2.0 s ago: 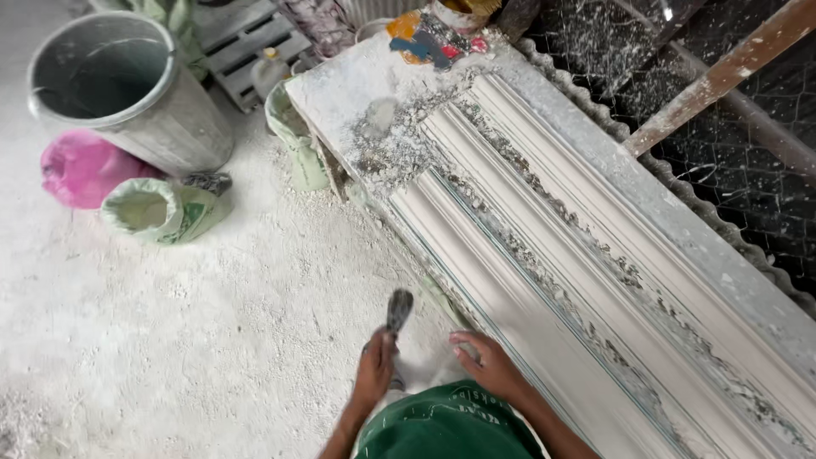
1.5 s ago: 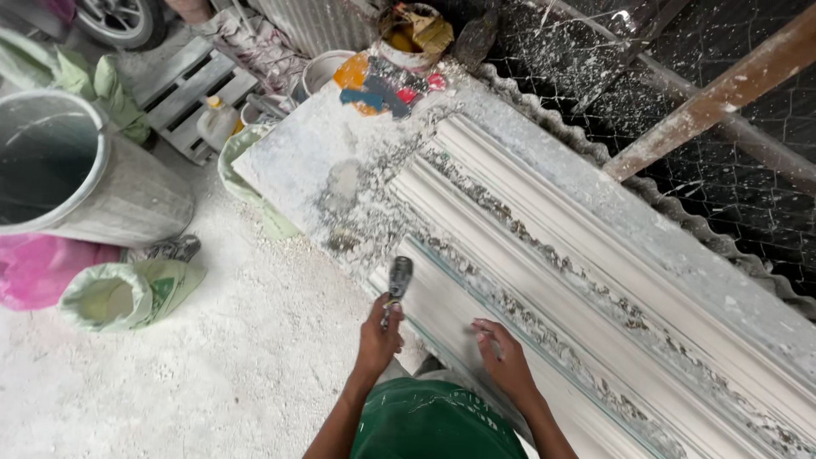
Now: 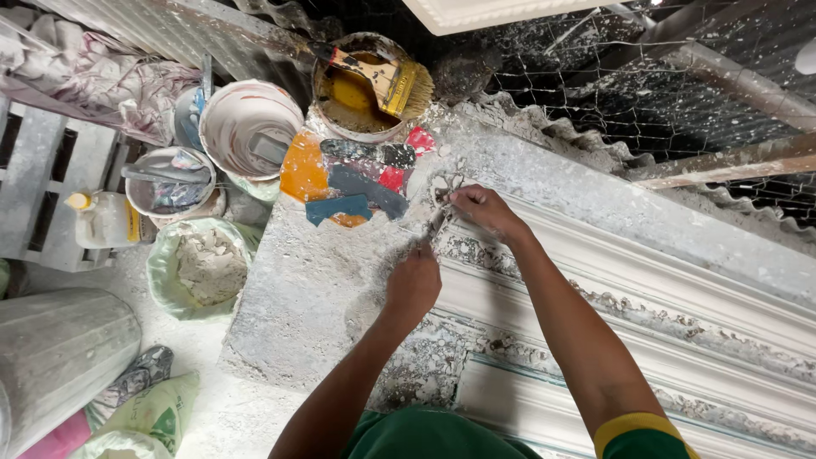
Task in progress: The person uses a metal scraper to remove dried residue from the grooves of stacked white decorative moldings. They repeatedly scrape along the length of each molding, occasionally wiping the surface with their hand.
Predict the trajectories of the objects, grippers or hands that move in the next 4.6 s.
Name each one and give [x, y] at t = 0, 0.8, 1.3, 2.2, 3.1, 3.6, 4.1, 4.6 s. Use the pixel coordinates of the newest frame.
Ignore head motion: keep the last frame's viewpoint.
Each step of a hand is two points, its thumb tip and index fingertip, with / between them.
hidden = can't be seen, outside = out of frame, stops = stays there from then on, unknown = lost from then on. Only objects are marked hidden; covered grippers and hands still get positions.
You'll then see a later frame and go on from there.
metal scraper: [436, 226] [433, 226] [439, 227] [440, 228] [438, 215] [458, 204] [467, 171] [517, 222]
left hand: [431, 259]/[423, 243] [429, 249]/[422, 251] [431, 257]/[422, 241] [434, 250]/[425, 242] [432, 229]/[422, 230] [448, 217]/[441, 220] [463, 190]/[454, 182] [495, 233]/[479, 209]
right hand: [448, 193]/[445, 195] [453, 203]/[439, 195] [458, 190]/[462, 205] [472, 205]/[477, 208] [471, 204]/[476, 211] [473, 209]/[476, 213] [480, 230]/[480, 208] [531, 242]/[526, 223]

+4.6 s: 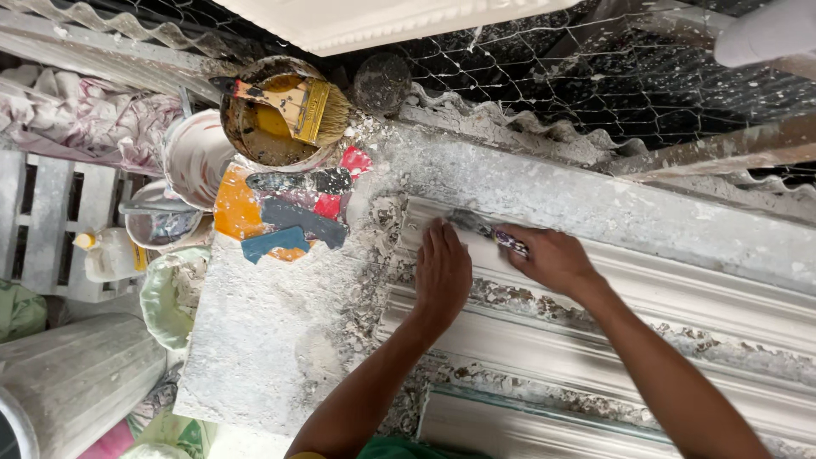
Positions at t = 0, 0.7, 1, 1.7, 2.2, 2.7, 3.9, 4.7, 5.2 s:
metal scraper: [488, 231] [443, 215] [470, 229] [429, 209] [495, 220] [586, 242] [699, 270] outside outside
left hand: [461, 247]/[441, 222] [416, 225]/[415, 214] [480, 244]/[478, 238] [380, 201]/[418, 195] [460, 210]/[485, 207] [565, 233]/[571, 233] [681, 263]/[699, 263] outside outside
right hand: [502, 253]/[500, 231] [459, 229]/[441, 205] [485, 268]/[488, 236] [643, 335]/[662, 318] [640, 331]/[662, 312] [633, 327]/[657, 309] [812, 363]/outside [783, 372]/outside outside

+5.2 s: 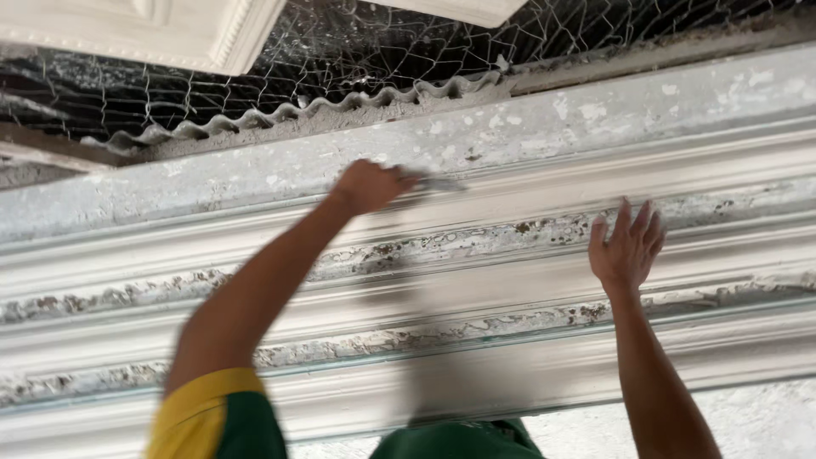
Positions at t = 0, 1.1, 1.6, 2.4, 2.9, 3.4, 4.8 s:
metal scraper: [425, 182] [604, 149] [708, 136] [776, 122] outside outside [629, 358]
left hand: [393, 183]/[421, 175] [572, 156]/[591, 146] [672, 136]/[686, 129] [739, 122]/[762, 111] outside outside [655, 379]/[633, 375]
right hand: [600, 220]/[628, 199] [671, 222]/[705, 188] [798, 187]/outside [802, 209]/outside outside outside [751, 252]/[746, 233]

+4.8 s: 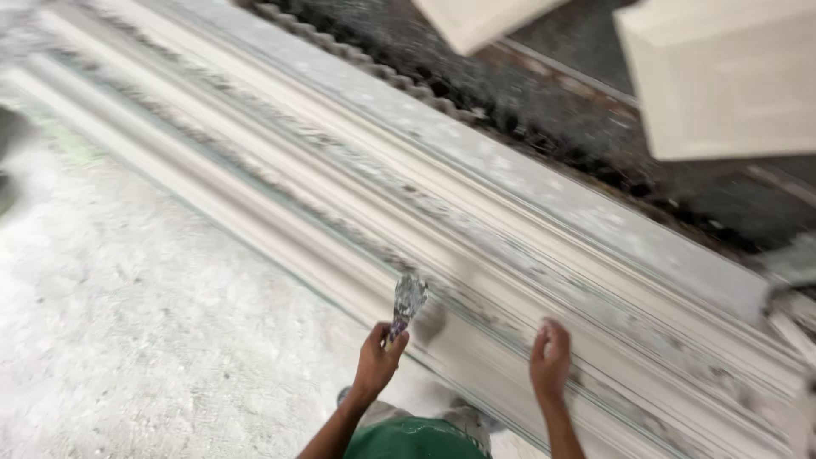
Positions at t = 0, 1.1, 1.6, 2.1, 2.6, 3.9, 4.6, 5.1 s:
metal scraper: [403, 314] [112, 226] [110, 81] [139, 21] [141, 23] [105, 20] [122, 15] [122, 18]
left hand: [405, 333]/[398, 333] [121, 234]/[119, 233] [115, 91]/[109, 82] [154, 23]/[139, 23] [146, 19]/[143, 23] [92, 27]/[99, 17] [98, 11]/[116, 17] [104, 20]/[122, 22]
right hand: [542, 333]/[549, 321] [176, 195]/[184, 199] [231, 85]/[249, 64] [247, 88]/[274, 73] [253, 97]/[280, 83] [226, 117]/[259, 117] [209, 121]/[258, 142] [212, 129]/[258, 148]

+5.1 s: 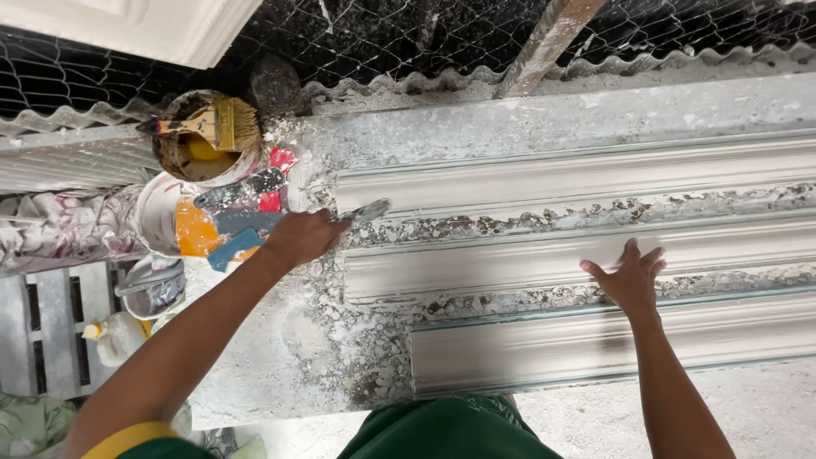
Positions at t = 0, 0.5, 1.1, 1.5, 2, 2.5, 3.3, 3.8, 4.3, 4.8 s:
metal scraper: [356, 217] [437, 211] [566, 195] [643, 186] [699, 179] [757, 176] [801, 172] [796, 173] outside outside
left hand: [343, 238]/[356, 222] [423, 231]/[435, 215] [552, 211]/[551, 210] [627, 206]/[626, 199] [687, 194]/[686, 183] [744, 196]/[739, 184] [799, 191]/[793, 182] [790, 188]/[786, 182] outside outside
right hand: [582, 263]/[631, 242] [579, 264]/[632, 239] [578, 263]/[620, 236] [734, 278]/[771, 259] [760, 280]/[779, 260] outside outside outside outside outside

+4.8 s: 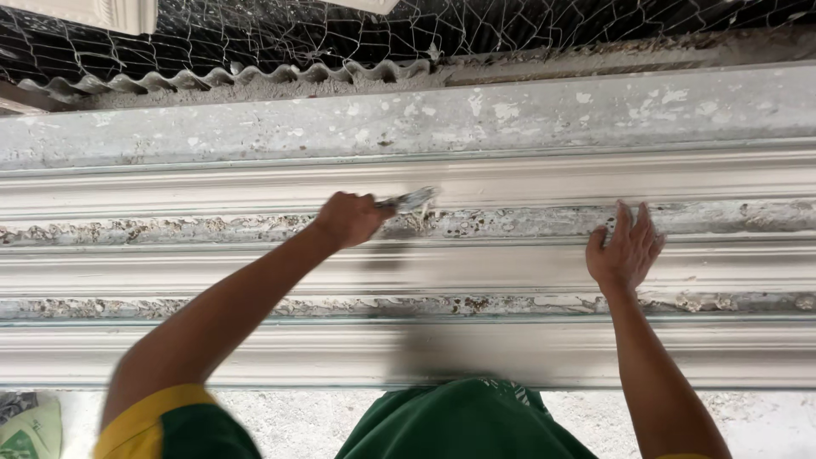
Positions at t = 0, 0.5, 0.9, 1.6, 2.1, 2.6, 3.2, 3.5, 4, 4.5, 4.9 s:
metal scraper: [400, 203] [473, 202] [500, 201] [531, 200] [549, 194] [552, 198] [653, 197] [677, 196] [739, 194] [735, 196] [774, 197]
left hand: [382, 219]/[398, 210] [442, 216]/[453, 206] [468, 220]/[479, 210] [505, 222]/[518, 209] [524, 209]/[535, 202] [549, 218]/[559, 207] [623, 213]/[632, 205] [650, 214]/[652, 210] [706, 211]/[715, 204] [726, 214]/[728, 207] [761, 219]/[772, 208]
right hand: [602, 230]/[622, 203] [601, 229]/[622, 202] [600, 227]/[623, 200] [584, 224]/[610, 198] [721, 218]/[748, 195] [797, 212]/[814, 189] [787, 216]/[807, 190] [780, 218]/[798, 194] [786, 219]/[811, 192] outside outside

